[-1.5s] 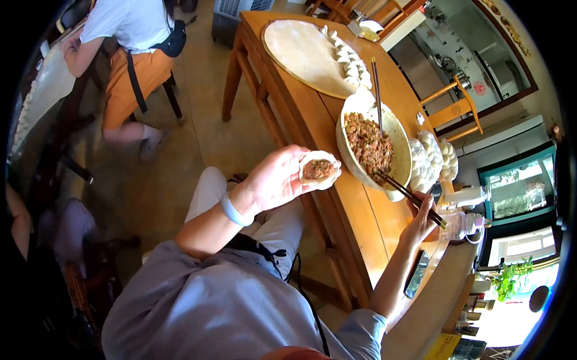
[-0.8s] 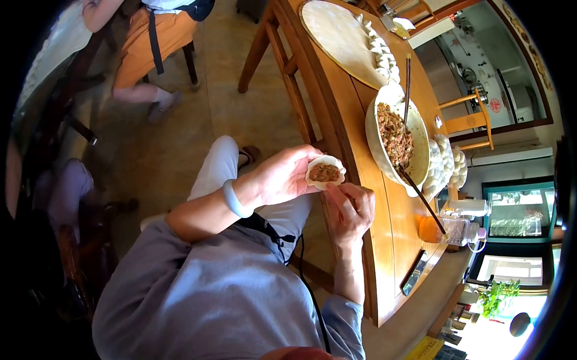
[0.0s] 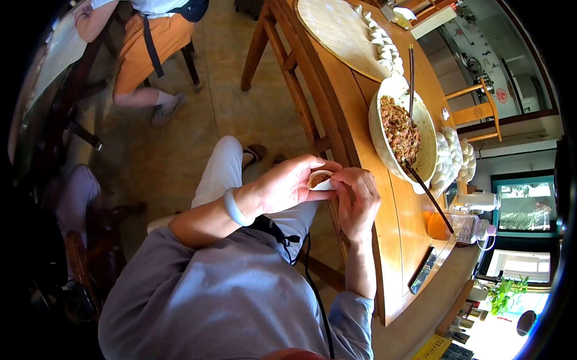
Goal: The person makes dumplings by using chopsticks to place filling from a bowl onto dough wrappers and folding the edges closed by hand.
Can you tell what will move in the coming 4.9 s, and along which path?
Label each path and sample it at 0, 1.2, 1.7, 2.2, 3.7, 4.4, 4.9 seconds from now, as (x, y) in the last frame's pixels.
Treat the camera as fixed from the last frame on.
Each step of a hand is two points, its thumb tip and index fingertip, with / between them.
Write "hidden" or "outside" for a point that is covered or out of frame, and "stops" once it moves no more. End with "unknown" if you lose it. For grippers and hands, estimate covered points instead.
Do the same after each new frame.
dumpling wrapper with meat filling: (321, 181) (321, 183) (322, 183) (326, 179) (320, 175) (308, 176) (310, 176)
left hand: (318, 160)/(343, 169) (321, 159)/(340, 169) (322, 159)/(338, 169) (322, 157)/(341, 166) (315, 153)/(338, 162) (314, 153)/(328, 159) (313, 152)/(329, 159)
right hand: (337, 181)/(338, 177) (331, 183)/(334, 170) (328, 180)/(329, 171) (337, 178)/(340, 171) (322, 178)/(327, 162) (321, 175)/(318, 169) (323, 174)/(320, 168)

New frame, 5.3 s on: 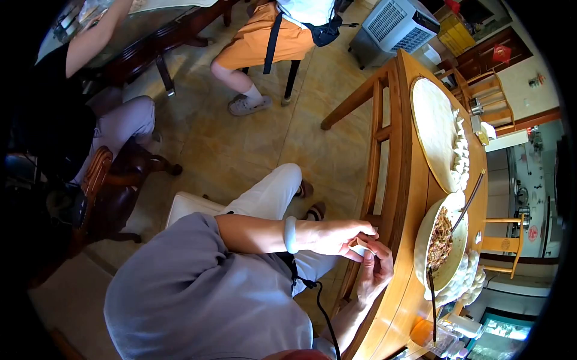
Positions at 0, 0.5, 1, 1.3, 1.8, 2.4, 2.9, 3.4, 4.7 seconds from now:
dumpling wrapper with meat filling: (360, 246) (360, 247) (357, 243) (346, 233) (342, 228) (371, 227) (365, 227) (357, 218) hidden
left hand: (375, 230)/(381, 240) (375, 233)/(381, 243) (372, 226)/(380, 237) (362, 215)/(372, 224) (353, 206)/(363, 216) (376, 233)/(379, 212) (375, 245)/(389, 206) (371, 229)/(377, 194) (373, 231)/(385, 202)
right hand: (369, 251)/(371, 245) (370, 253)/(370, 248) (367, 247)/(367, 240) (357, 237)/(357, 229) (351, 231)/(349, 222) (380, 236)/(380, 227) (377, 237)/(377, 225) (364, 223)/(364, 211) (371, 230)/(371, 216)

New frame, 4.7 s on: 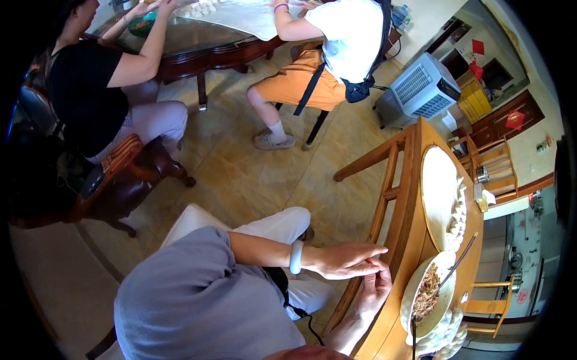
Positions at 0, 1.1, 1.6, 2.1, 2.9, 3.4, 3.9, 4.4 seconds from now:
dumpling wrapper with meat filling: hidden (379, 269) (379, 279) (379, 289) (388, 280) (386, 288) (386, 290) (382, 305)
left hand: (373, 270)/(386, 249) (380, 261)/(389, 262) (381, 294)/(390, 296) (379, 278)/(393, 280) (380, 268)/(404, 271) (379, 281)/(404, 280) (383, 284)/(403, 285) (386, 295)/(401, 302)
right hand: (371, 270)/(373, 259) (377, 283)/(383, 262) (371, 301)/(371, 269) (368, 289)/(370, 274) (370, 287)/(398, 285) (372, 294)/(386, 287) (377, 297)/(388, 286) (371, 301)/(375, 287)

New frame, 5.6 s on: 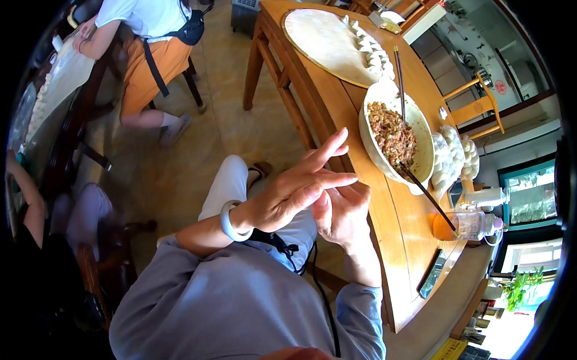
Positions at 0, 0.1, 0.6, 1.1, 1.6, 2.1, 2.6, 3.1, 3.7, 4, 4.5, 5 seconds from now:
dumpling wrapper with meat filling: (320, 190) (320, 190) (329, 180) (332, 181) (320, 162) (303, 154) (303, 157) (305, 162) (307, 167) (307, 170) (317, 168) (312, 166)
left hand: (316, 192)/(352, 178) (316, 180)/(351, 165) (333, 195)/(349, 143) (335, 182)/(354, 160) (295, 132)/(330, 137) (275, 125)/(321, 141) (279, 127)/(322, 142) (283, 133)/(322, 149) (289, 139)/(326, 155) (289, 142)/(326, 155) (298, 151)/(310, 138) (313, 170)/(317, 136)
right hand: (311, 195)/(312, 184) (304, 199)/(310, 175) (318, 188)/(315, 160) (313, 201)/(306, 155) (312, 168)/(325, 146) (322, 159)/(324, 151) (319, 158)/(320, 150) (319, 161)/(320, 155) (320, 167)/(324, 162) (318, 168)/(321, 164) (312, 175)/(322, 159) (306, 178)/(311, 154)

